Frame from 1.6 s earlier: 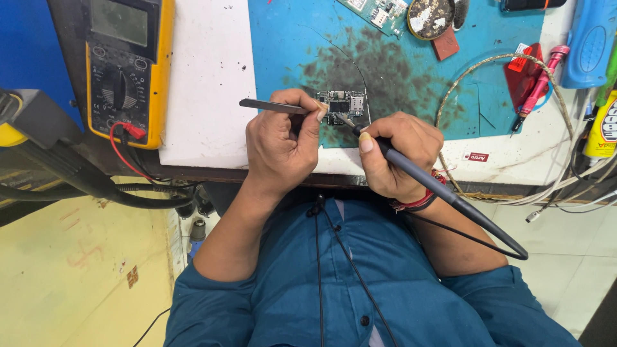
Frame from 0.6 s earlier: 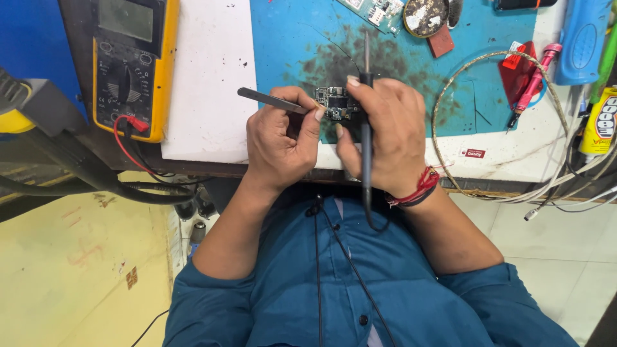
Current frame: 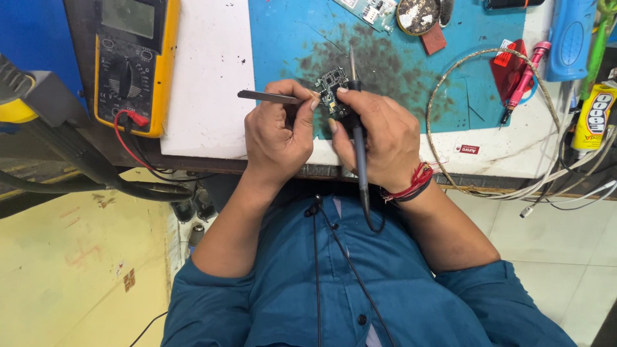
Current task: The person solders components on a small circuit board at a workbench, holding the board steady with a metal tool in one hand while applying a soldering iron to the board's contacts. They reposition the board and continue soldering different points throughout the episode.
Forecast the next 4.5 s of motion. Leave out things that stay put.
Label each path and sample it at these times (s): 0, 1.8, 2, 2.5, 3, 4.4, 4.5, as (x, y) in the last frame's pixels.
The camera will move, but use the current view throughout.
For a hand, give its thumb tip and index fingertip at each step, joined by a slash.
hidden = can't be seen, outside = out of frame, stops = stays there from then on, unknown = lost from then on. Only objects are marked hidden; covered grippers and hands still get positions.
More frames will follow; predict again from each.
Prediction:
metal tweezers: (276, 98) hidden (225, 65) (272, 91) stops
grey soldering iron: (360, 145) (391, 137) (407, 136) (411, 136) (405, 135) stops
right hand: (335, 123)/(344, 90) (364, 109)/(384, 85) (369, 108)/(377, 92) (368, 105)/(373, 102) (360, 105)/(365, 102) stops

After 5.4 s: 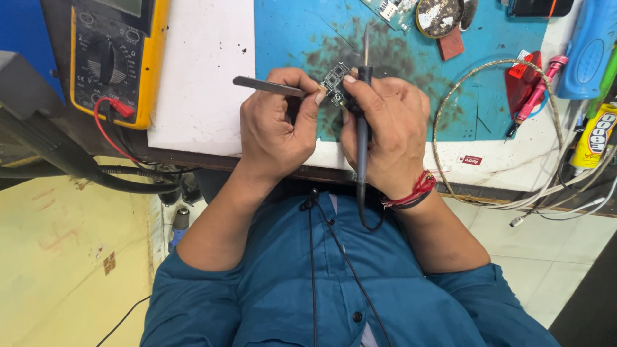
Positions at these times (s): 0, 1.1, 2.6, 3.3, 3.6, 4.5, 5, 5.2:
grey soldering iron: (362, 130) (407, 160) (371, 146) (402, 156) (408, 160) stops
right hand: (346, 117)/(353, 78) (367, 120)/(369, 115) (349, 113)/(357, 95) (368, 118)/(377, 107) (365, 121)/(371, 118) stops

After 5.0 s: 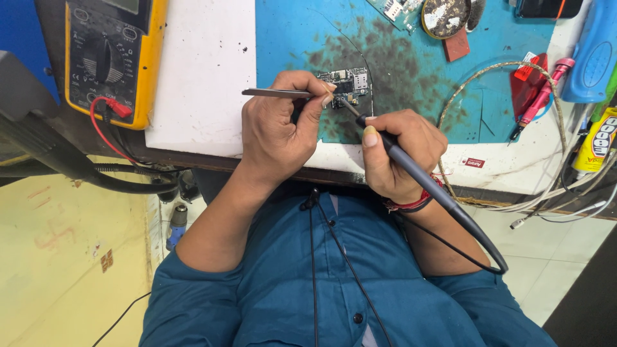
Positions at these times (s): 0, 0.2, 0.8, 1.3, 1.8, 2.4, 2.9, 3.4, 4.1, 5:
grey soldering iron: (413, 168) (408, 166) (407, 168) (409, 167) (404, 163) (381, 148) (439, 156) (433, 156) stops
right hand: (368, 124)/(374, 123) (367, 123)/(372, 121) (365, 123)/(370, 122) (365, 123)/(371, 120) (370, 124)/(376, 108) (356, 123)/(386, 89) (380, 115)/(390, 104) (373, 115)/(382, 114) (369, 116)/(378, 112) (367, 114)/(375, 113)

